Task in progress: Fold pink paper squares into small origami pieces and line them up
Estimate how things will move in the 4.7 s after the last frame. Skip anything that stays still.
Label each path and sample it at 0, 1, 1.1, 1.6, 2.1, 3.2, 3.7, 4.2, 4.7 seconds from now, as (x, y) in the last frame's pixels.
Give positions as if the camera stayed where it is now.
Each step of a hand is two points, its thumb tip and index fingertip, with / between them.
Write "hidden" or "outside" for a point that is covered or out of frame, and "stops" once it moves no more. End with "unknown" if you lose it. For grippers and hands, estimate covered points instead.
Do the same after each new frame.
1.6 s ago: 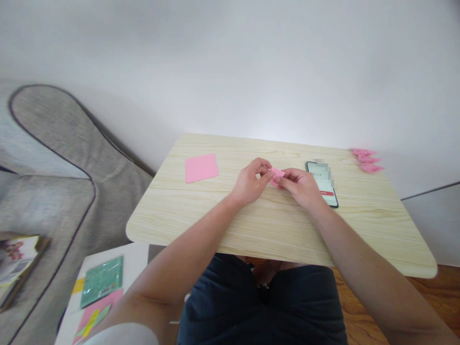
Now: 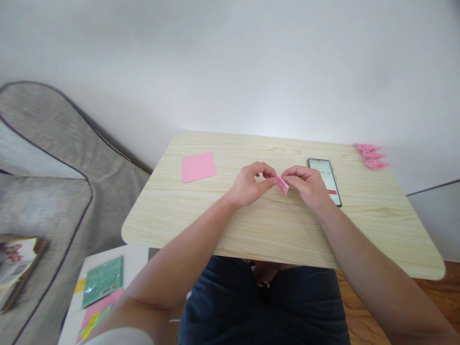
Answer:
folded pink origami piece: (283, 185) (279, 184) (278, 184) (276, 179) (278, 179) (276, 180) (287, 184) (295, 224) (282, 235)
left hand: (279, 179)/(276, 180) (277, 177)/(274, 181) (277, 178)/(275, 181) (276, 173)/(274, 176) (279, 173)/(275, 176) (276, 172)/(274, 176) (291, 176)/(283, 181) (299, 215)/(290, 218) (281, 227)/(278, 226)
right hand: (283, 177)/(282, 181) (278, 181)/(276, 183) (277, 182)/(275, 184) (276, 183)/(274, 180) (275, 179)/(276, 181) (270, 184)/(272, 189) (281, 192)/(281, 200) (286, 236)/(284, 233) (293, 242)/(294, 225)

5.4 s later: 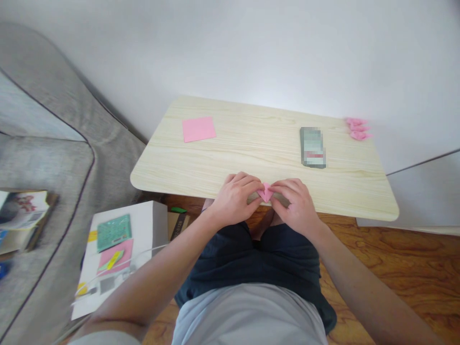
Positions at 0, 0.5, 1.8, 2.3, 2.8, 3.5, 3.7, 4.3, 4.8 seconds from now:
left hand: (261, 199)/(266, 195) (261, 199)/(266, 196) (263, 193)/(260, 193) (262, 191)/(259, 191) (262, 189)/(260, 190) (261, 190)/(258, 191) (262, 188)/(257, 191) (263, 189)/(266, 188) (263, 190)/(266, 186)
right hand: (273, 198)/(269, 191) (272, 202)/(266, 192) (270, 192)/(267, 192) (269, 189)/(268, 193) (272, 193)/(273, 191) (271, 189)/(274, 193) (270, 189)/(275, 193) (271, 189)/(274, 191) (273, 191)/(270, 189)

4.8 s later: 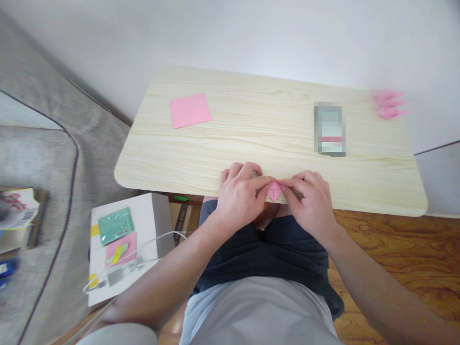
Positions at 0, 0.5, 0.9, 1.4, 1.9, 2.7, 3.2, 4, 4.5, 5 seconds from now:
folded pink origami piece: (275, 191) (274, 195) (274, 205) (287, 172) (281, 123) stops
left hand: (271, 185)/(275, 180) (270, 190)/(272, 189) (265, 209)/(273, 199) (289, 175)/(282, 178) (282, 121)/(277, 121) (284, 114)/(274, 121) (284, 120)/(276, 123) (279, 118)/(280, 118) stops
right hand: (283, 186)/(279, 183) (284, 200)/(276, 189) (285, 207)/(275, 202) (289, 175)/(284, 174) (281, 123)/(284, 123) (278, 121)/(280, 125) (279, 120)/(282, 122) (286, 120)/(285, 116) (284, 124)/(288, 121) (282, 123)/(285, 120)

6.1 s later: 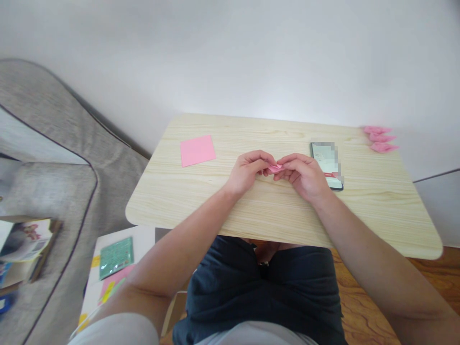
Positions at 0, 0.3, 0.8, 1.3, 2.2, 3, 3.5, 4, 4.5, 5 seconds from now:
right hand: (281, 166)/(280, 164) (277, 168)/(278, 164) (277, 166)/(278, 158) (277, 165)/(279, 163) (276, 165)/(281, 165) (276, 168)/(278, 161) (276, 169)/(278, 168) (280, 164)/(282, 154) (280, 164)/(283, 156) (279, 169)/(280, 159)

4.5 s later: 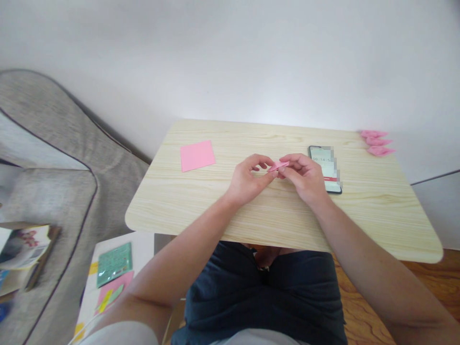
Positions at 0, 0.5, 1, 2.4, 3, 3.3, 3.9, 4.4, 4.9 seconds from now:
folded pink origami piece: (278, 167) (279, 169) (275, 169) (277, 169) (275, 167) (256, 291) (256, 291) (256, 291) (256, 299)
left hand: (277, 172)/(274, 166) (275, 173)/(276, 167) (272, 174)/(276, 171) (271, 167)/(275, 167) (271, 165)/(274, 162) (269, 165)/(271, 164) (261, 164)/(267, 161) (265, 173)/(272, 171) (261, 194)/(270, 194)
right hand: (279, 168)/(281, 161) (278, 174)/(279, 163) (277, 174)/(276, 166) (275, 169)/(280, 162) (277, 171)/(279, 160) (282, 162)/(277, 161) (271, 174)/(275, 170) (269, 217)/(271, 214) (256, 295)/(258, 291)

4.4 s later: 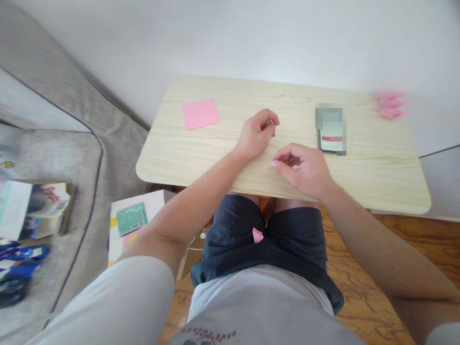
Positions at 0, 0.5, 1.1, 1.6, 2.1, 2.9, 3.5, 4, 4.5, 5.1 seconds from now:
folded pink origami piece: (257, 235) (257, 241) (253, 243) (262, 204) (276, 120) (270, 110) (273, 112) (273, 113) (273, 110) (274, 109)
left hand: (270, 129)/(277, 126) (266, 147)/(274, 146) (265, 156)/(272, 155) (264, 150)/(270, 148) (271, 123)/(274, 118) (270, 110)/(268, 115) (277, 109)/(273, 108) stops
right hand: (273, 165)/(274, 164) (256, 237)/(258, 236) (251, 244)/(257, 243) (266, 204)/(263, 200) (279, 116)/(280, 117) (268, 120)/(271, 109) (273, 113)/(277, 110) (273, 113)/(280, 112) (275, 106)/(278, 107) (274, 109)/(275, 106)

